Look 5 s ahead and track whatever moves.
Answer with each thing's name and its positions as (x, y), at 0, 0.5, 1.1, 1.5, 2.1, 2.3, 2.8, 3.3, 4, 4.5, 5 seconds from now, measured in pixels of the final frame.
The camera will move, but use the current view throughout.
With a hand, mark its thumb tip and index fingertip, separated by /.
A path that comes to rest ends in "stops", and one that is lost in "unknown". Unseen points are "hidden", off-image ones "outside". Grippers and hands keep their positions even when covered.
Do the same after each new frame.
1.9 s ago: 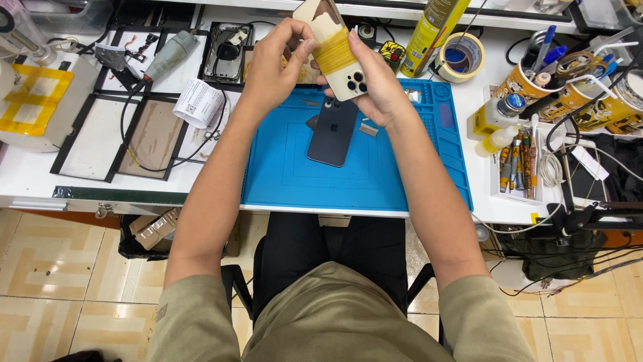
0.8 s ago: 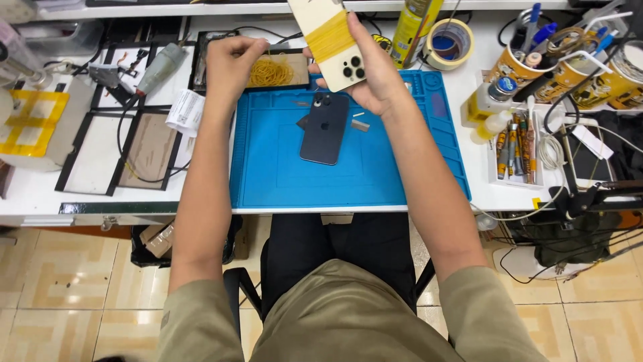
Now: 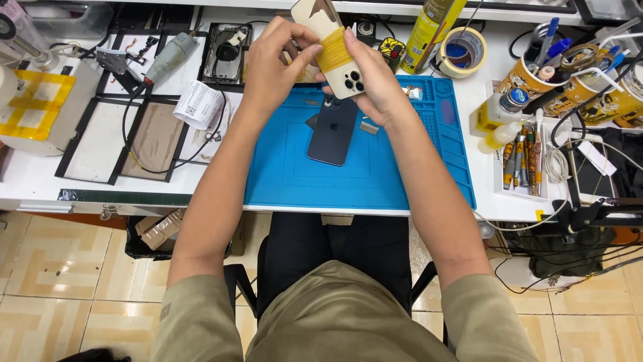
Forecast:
gold smartphone wrapped in yellow rubber bands: (331, 48) (328, 52) (324, 50) (328, 54) (343, 51) (342, 46) (330, 53) (333, 49) (318, 59) (347, 47) (341, 49)
yellow rubber band: hidden hidden (304, 41) (258, 8) (264, 60) hidden hidden hidden hidden hidden hidden
yellow rubber band: hidden hidden hidden hidden hidden hidden hidden hidden (273, 20) (282, 52) (273, 63)
left hand: (318, 46)/(316, 42) (313, 45)/(311, 47) (306, 35)/(307, 37) (248, 4)/(249, 5) (267, 60)/(263, 54) (266, 45)/(259, 39) (318, 48)/(313, 51) (315, 45)/(311, 48) (261, 14)/(262, 13) (290, 49)/(289, 54) (273, 61)/(266, 63)
right hand: (346, 34)/(321, 40) (341, 39)/(317, 45) (321, 58)/(310, 39) (346, 39)/(317, 49) (358, 32)/(332, 50) (360, 30)/(330, 40) (343, 36)/(320, 45) (349, 32)/(322, 41) (328, 54)/(311, 48) (363, 30)/(335, 39) (357, 32)/(327, 43)

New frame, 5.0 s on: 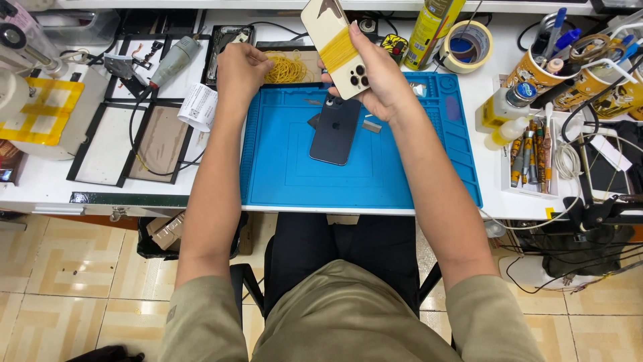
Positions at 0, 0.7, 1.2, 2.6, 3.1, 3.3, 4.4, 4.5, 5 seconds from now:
gold smartphone wrapped in yellow rubber bands: (338, 48) (318, 54) (319, 53) (325, 39) (429, 91) outside (328, 54) stops
yellow rubber band: hidden hidden hidden (290, 7) (290, 46) (286, 56) hidden hidden hidden
left hand: (273, 62)/(267, 65) (307, 42)/(306, 43) (307, 44)/(307, 45) outside/(280, 11) (290, 37)/(286, 40) (285, 47)/(282, 54) (317, 44)/(314, 45) (320, 48)/(318, 51) (316, 47)/(313, 51)
right hand: (352, 31)/(325, 42) (331, 38)/(313, 48) (330, 37)/(313, 47) (336, 55)/(323, 31) (430, 53)/(381, 74) outside (340, 43)/(314, 49) (341, 47)/(316, 53) (344, 44)/(321, 48)

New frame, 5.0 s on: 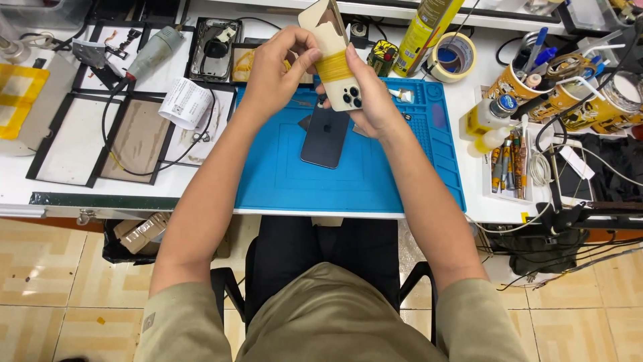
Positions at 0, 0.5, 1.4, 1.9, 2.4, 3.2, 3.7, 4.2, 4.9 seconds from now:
gold smartphone wrapped in yellow rubber bands: (332, 60) (309, 57) (348, 55) (355, 48) (336, 58) (331, 52) (343, 59) (349, 53) (339, 56)
yellow rubber band: hidden (288, 33) (269, 55) hidden hidden hidden hidden hidden hidden
yellow rubber band: hidden hidden hidden hidden hidden (319, 44) outside (277, 58) hidden
left hand: (318, 51)/(315, 55) (281, 17)/(284, 23) (274, 44)/(273, 44) (255, 41)/(245, 34) (325, 56)/(323, 57) (322, 45)/(328, 47) outside (283, 46)/(282, 54) (330, 58)/(325, 58)
right hand: (347, 50)/(320, 52) (320, 75)/(312, 43) (369, 39)/(335, 39) (381, 34)/(338, 31) (353, 46)/(323, 48) (334, 61)/(324, 37) (362, 45)/(326, 51) (374, 38)/(338, 40) (357, 44)/(327, 49)

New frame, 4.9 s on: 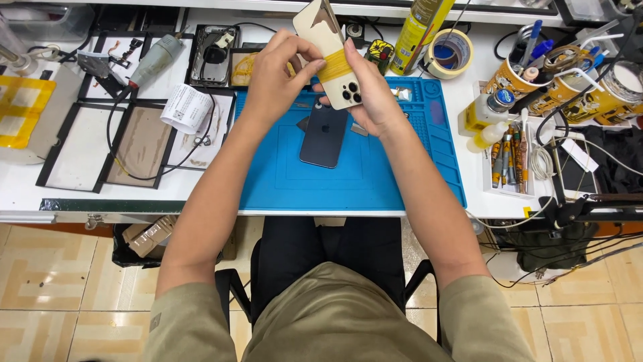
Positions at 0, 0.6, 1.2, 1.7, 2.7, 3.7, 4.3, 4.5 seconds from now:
gold smartphone wrapped in yellow rubber bands: (331, 58) (333, 58) (309, 59) (329, 72) (348, 58) (345, 52) (329, 61) (329, 60)
yellow rubber band: hidden hidden (282, 33) (278, 25) (258, 63) hidden hidden hidden
left hand: (321, 60)/(317, 61) (318, 58)/(315, 60) (278, 26)/(279, 32) (256, 21)/(262, 7) (255, 55)/(254, 56) (278, 35)/(273, 36) (320, 58)/(317, 60) (320, 59)/(317, 63)
right hand: (346, 45)/(319, 52) (353, 43)/(322, 49) (321, 76)/(311, 45) (340, 56)/(316, 68) (369, 39)/(336, 46) (370, 39)/(331, 38) (343, 49)/(317, 55) (344, 49)/(316, 55)

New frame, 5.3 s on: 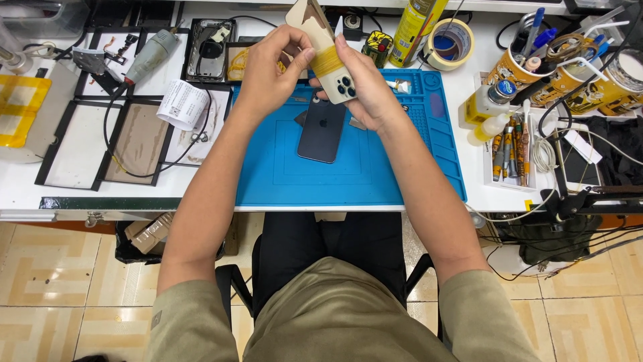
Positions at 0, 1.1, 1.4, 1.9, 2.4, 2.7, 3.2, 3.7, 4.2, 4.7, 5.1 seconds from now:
gold smartphone wrapped in yellow rubber bands: (323, 54) (344, 44) (341, 45) (331, 41) (322, 51) (321, 51) (325, 50) (309, 46) (320, 58) (338, 44) (335, 39)
yellow rubber band: hidden (272, 47) (260, 53) hidden hidden hidden hidden hidden hidden hidden hidden
yellow rubber band: hidden hidden hidden hidden hidden hidden hidden (299, 38) (276, 48) (261, 54) hidden
left hand: (312, 50)/(309, 54) (277, 33)/(278, 33) (267, 43)/(267, 45) (317, 48)/(313, 38) (314, 49)/(312, 52) (316, 52)/(313, 55) (316, 50)/(311, 52) (297, 35)/(301, 41) outside (263, 48)/(260, 50) (296, 27)/(291, 21)
right hand: (338, 40)/(315, 48) (366, 26)/(334, 25) (364, 27)/(329, 27) (346, 38)/(321, 23) (336, 48)/(309, 36) (334, 48)/(310, 41) (342, 39)/(316, 41) (319, 57)/(305, 40) (341, 44)/(311, 52) (366, 24)/(317, 28) (360, 26)/(320, 27)

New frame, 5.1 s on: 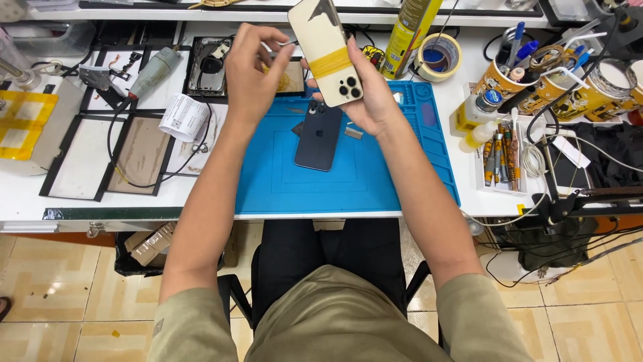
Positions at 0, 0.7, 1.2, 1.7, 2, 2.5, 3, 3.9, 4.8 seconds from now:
gold smartphone wrapped in yellow rubber bands: (328, 55) (318, 64) (308, 56) (306, 75) (318, 87) (334, 64) (328, 55) (322, 60) (309, 77)
yellow rubber band: hidden hidden (301, 58) (260, 39) (261, 54) (263, 73) hidden hidden hidden
yellow rubber band: hidden hidden hidden hidden hidden hidden hidden (311, 67) (225, 23)
left hand: (291, 45)/(286, 40) (307, 63)/(304, 67) (301, 58)/(302, 61) (251, 33)/(256, 36) (231, 19)/(237, 16) (265, 69)/(262, 70) (284, 47)/(278, 46) (310, 65)/(309, 68) (216, 18)/(220, 22)
right hand: (350, 44)/(313, 44) (337, 54)/(312, 56) (314, 71)/(308, 46) (321, 73)/(298, 72) (326, 69)/(307, 87) (352, 48)/(320, 57) (352, 45)/(315, 41) (341, 50)/(315, 51) (326, 67)/(302, 77)

